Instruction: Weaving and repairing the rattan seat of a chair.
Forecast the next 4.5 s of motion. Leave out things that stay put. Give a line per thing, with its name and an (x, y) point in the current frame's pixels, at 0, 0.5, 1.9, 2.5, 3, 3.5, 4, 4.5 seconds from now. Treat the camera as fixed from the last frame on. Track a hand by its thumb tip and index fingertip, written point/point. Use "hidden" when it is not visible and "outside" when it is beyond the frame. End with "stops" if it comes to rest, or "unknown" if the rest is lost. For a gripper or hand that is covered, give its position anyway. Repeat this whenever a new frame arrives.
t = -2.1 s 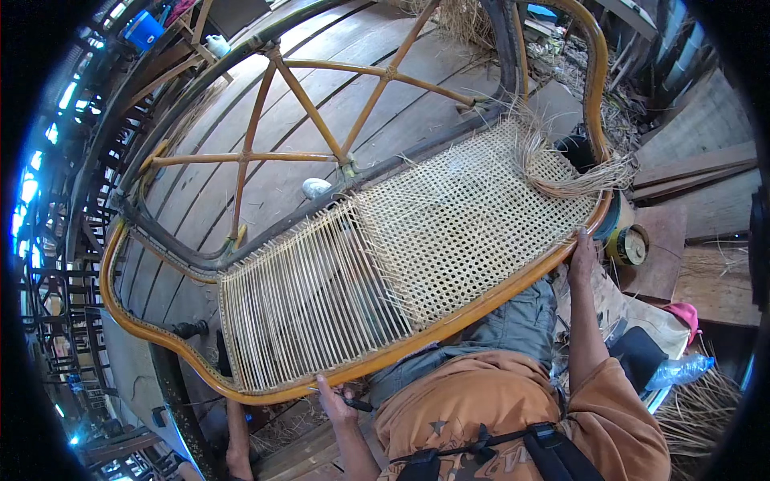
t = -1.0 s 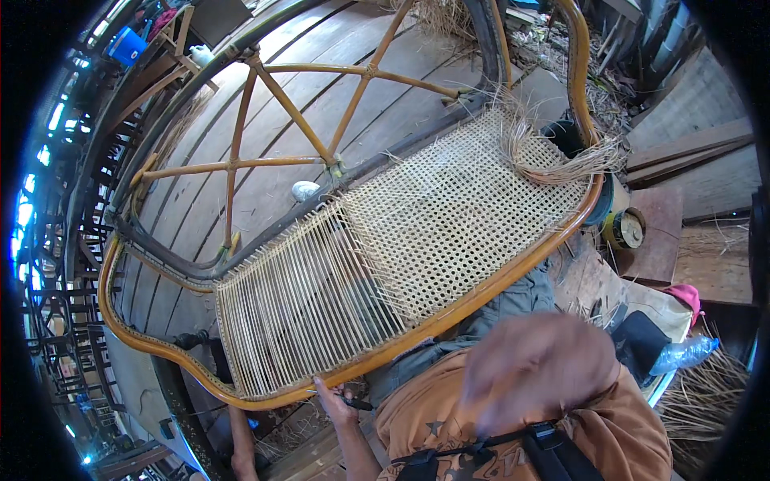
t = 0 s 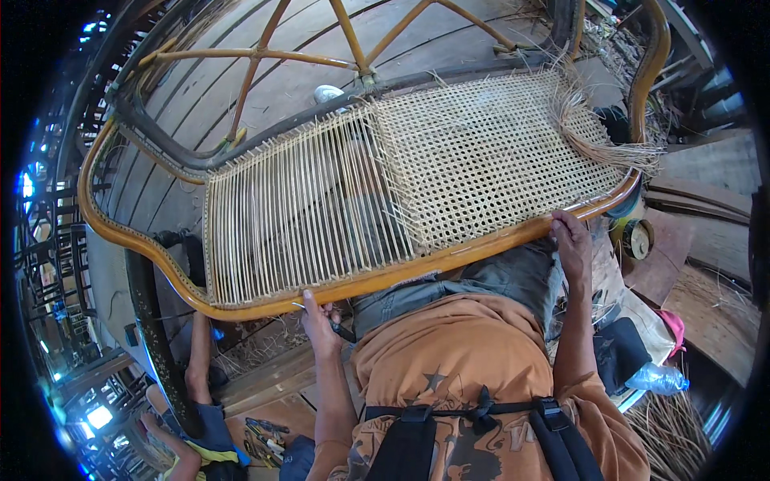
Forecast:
rattan chair with woven cane panel: (375, 124) (373, 126) (361, 124) (375, 123) (373, 112) (374, 112) (372, 111) (383, 105)
small dark-handled knife: (340, 331) (339, 332) (341, 331) (341, 328) (311, 299) (302, 299) (343, 297) (374, 266)
left hand: (301, 292)/(316, 303) (303, 295)/(319, 300) (315, 294)/(326, 304) (311, 291)/(316, 299) (279, 262)/(290, 273) (261, 256)/(276, 267) (318, 251)/(328, 272) (392, 258)/(382, 275)
right hand: (555, 223)/(552, 214) (466, 265)/(464, 231) (593, 213)/(591, 202) (621, 188)/(610, 193) (623, 198)/(616, 209) (620, 200)/(615, 213) (617, 204)/(611, 216) (622, 205)/(621, 221)

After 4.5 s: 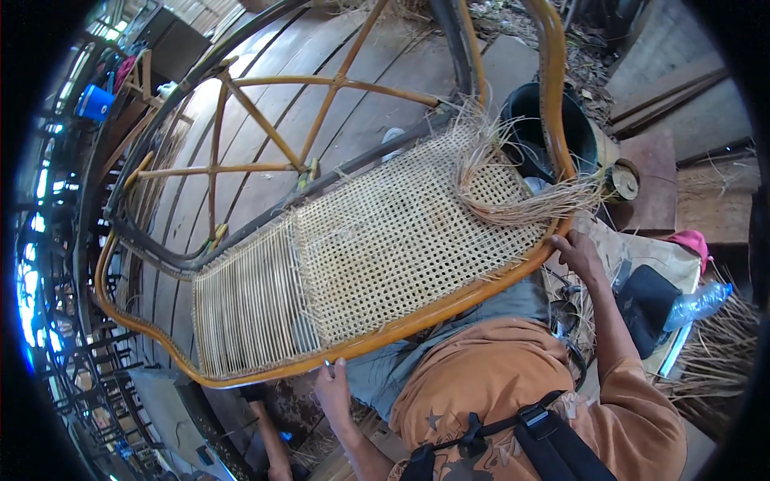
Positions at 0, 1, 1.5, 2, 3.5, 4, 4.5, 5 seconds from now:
bent bundle of rattan strips: (488, 212) (502, 190) (479, 199) (497, 211) (492, 195) (478, 198) (482, 191) (484, 200)
small dark-handled knife: (328, 369) (377, 349) (380, 352) (389, 345) hidden (441, 185) (429, 183) (436, 186)
left hand: (338, 361)/(339, 372) (380, 341)/(376, 356) (379, 348)/(375, 361) (387, 339)/(381, 349) (441, 308)/(430, 315) (454, 174)/(451, 188) (440, 177)/(444, 184) (445, 184)/(445, 194)
right hand: (556, 235)/(560, 248) (511, 191)/(510, 189) (502, 204)/(498, 202) unknown

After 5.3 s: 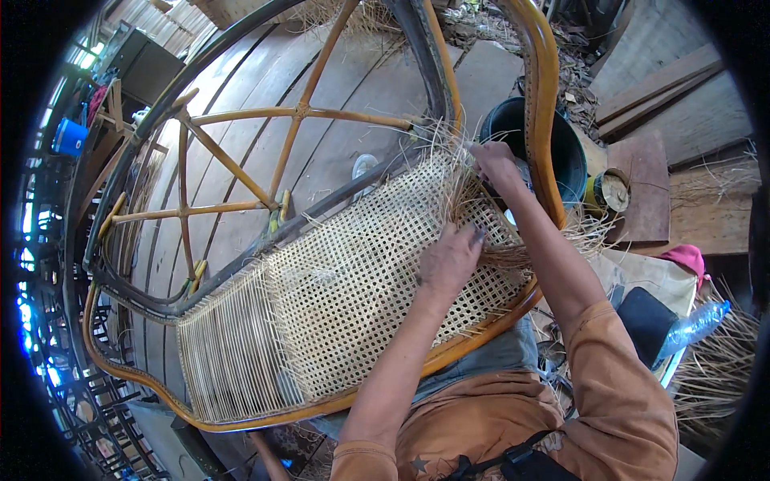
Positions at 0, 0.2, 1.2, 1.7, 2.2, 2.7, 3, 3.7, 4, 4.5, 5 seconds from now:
bent bundle of rattan strips: (484, 253) (478, 254) (474, 247) (472, 254) (461, 263) (436, 319) stops
small dark-handled knife: (472, 243) (471, 245) (484, 251) (482, 253) (481, 266) (409, 402) (320, 430) (278, 437) (280, 440) (343, 430) (343, 426)
single rattan strand: hidden hidden hidden (459, 133) (443, 265) (416, 394) (375, 369) (367, 333) (363, 330) (373, 342) (387, 326)
left hand: (479, 239)/(470, 236) (478, 248)/(468, 243) (477, 257)/(470, 252) (482, 257)/(474, 246) (478, 274)/(472, 260) (410, 403)/(403, 401) (321, 430)/(321, 428) (274, 431)/(276, 436) (269, 424)/(274, 426) (323, 397)/(327, 397) (325, 392)/(329, 393)
right hand: (476, 147)/(479, 156) (469, 142)/(470, 155) (440, 160)/(445, 157) (436, 75)/(444, 81) outside (423, 387)/(422, 383) (459, 291)/(456, 292) (476, 197)/(481, 194) (475, 191)/(476, 188) (441, 270)/(443, 268) (468, 228)/(464, 222)

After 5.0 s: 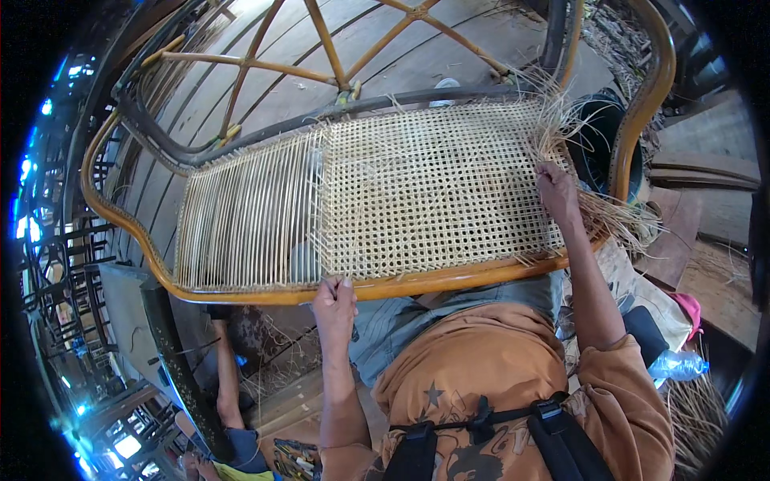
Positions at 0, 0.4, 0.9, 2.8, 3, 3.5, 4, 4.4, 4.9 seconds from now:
rattan chair with woven cane panel: (330, 137) (330, 137) (330, 137) (330, 137) (323, 138) (327, 139) (315, 141) stops
small dark-handled knife: (351, 325) hidden hidden hidden (361, 324) (365, 338) (328, 335) (333, 332) (367, 307)
single rattan strand: (439, 228) (453, 268) (446, 192) (347, 300) (374, 296) hidden hidden hidden hidden
left hand: (346, 279)/(348, 283) (419, 278)/(418, 276) (363, 301)/(363, 303) (344, 311)/(345, 313) (369, 304)/(376, 305) (343, 295)/(349, 294) (300, 298)/(304, 296) (289, 320)/(291, 319) (339, 227)/(352, 165)
right hand: (538, 174)/(535, 168) (467, 238)/(466, 243) (508, 112)/(508, 117) (547, 60)/(545, 57) (627, 82)/(637, 77) (640, 109)/(629, 105) (624, 145)/(611, 142) (655, 189)/(656, 181) (600, 308)/(601, 305)

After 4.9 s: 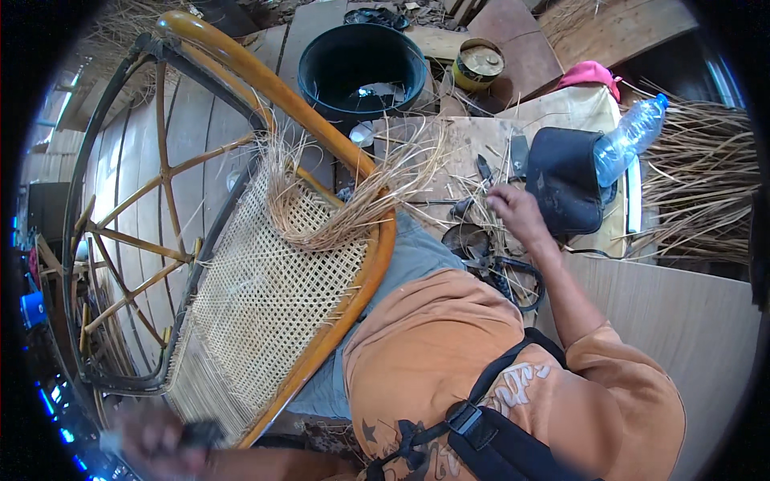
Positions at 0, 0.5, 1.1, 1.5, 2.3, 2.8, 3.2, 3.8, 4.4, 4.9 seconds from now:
small dark-handled knife: (180, 437) (340, 355) (306, 380) (332, 370) hidden hidden (308, 392) (324, 366) (302, 356) hidden
single rattan strand: hidden (333, 322) (300, 312) (304, 314) hidden hidden (300, 362) (296, 365) (286, 327) (291, 314)
round metal lid: (467, 243) (468, 214) (326, 295) (317, 314) (339, 323) (329, 351) (316, 368) (337, 343) (280, 334) (278, 300)
small dark sandpaper piece: hidden hidden (439, 183) (439, 183) hidden hidden (251, 282) (265, 296) (276, 307) (284, 265)
left hand: (134, 429)/(131, 404) (323, 307)/(329, 303) (306, 356)/(315, 368) (308, 327)/(319, 337) (327, 342)/(337, 352) (329, 350)/(334, 357) (310, 378)/(325, 387) (329, 358)/(343, 365) (302, 344)/(312, 355) (302, 337)/(310, 351)
right hand: (492, 195)/(491, 190) (487, 215)/(483, 205) (359, 283)/(351, 265) (345, 316)/(336, 290) (474, 165)/(477, 156) (311, 339)/(302, 335) (257, 279)/(260, 263) (161, 159)/(158, 145) (285, 316)/(279, 305) (276, 277)/(282, 268)

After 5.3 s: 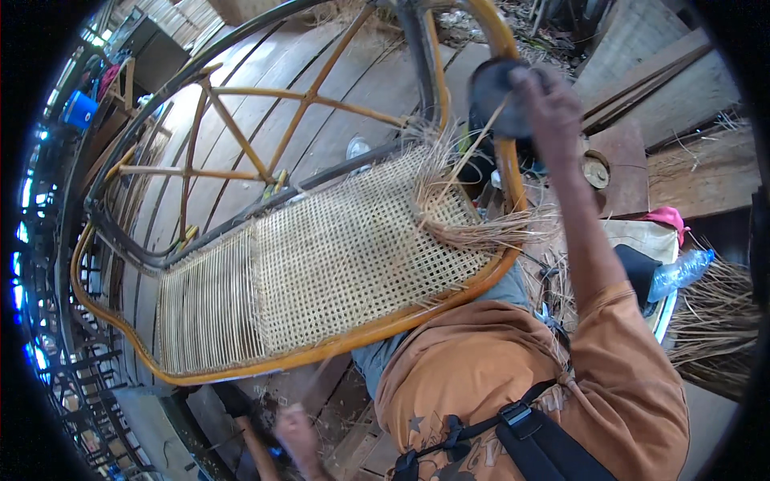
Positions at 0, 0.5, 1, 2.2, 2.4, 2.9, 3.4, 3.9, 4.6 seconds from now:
small dark-handled knife: hidden hidden (392, 362) (303, 398) (290, 403) (321, 364) (364, 310) (413, 245) (395, 175)
single rattan strand: (457, 171) (413, 242) (378, 296) outside outside (469, 285) (410, 307) (421, 234) (401, 160)
round metal lid: (503, 99) (401, 257) (391, 293) (674, 103) (608, 223) (561, 307) stops
small dark sandpaper piece: (419, 241) (399, 251) (379, 260) hidden hidden hidden hidden hidden hidden
left hand: (293, 406)/(296, 415) (359, 314)/(360, 327) (380, 311)/(389, 328) (251, 392)/(260, 395) (249, 374)/(258, 373) (455, 299)/(462, 291) (399, 316)/(401, 317) (417, 244)/(411, 243) (394, 175)/(389, 184)
right hand: (537, 78)/(540, 80) (404, 229)/(406, 218) (386, 258)/(392, 255) (686, 105)/(686, 79) (614, 209)/(614, 198) (552, 281)/(548, 278) (648, 153)/(634, 148) (435, 234)/(431, 231) (414, 149)/(413, 152)

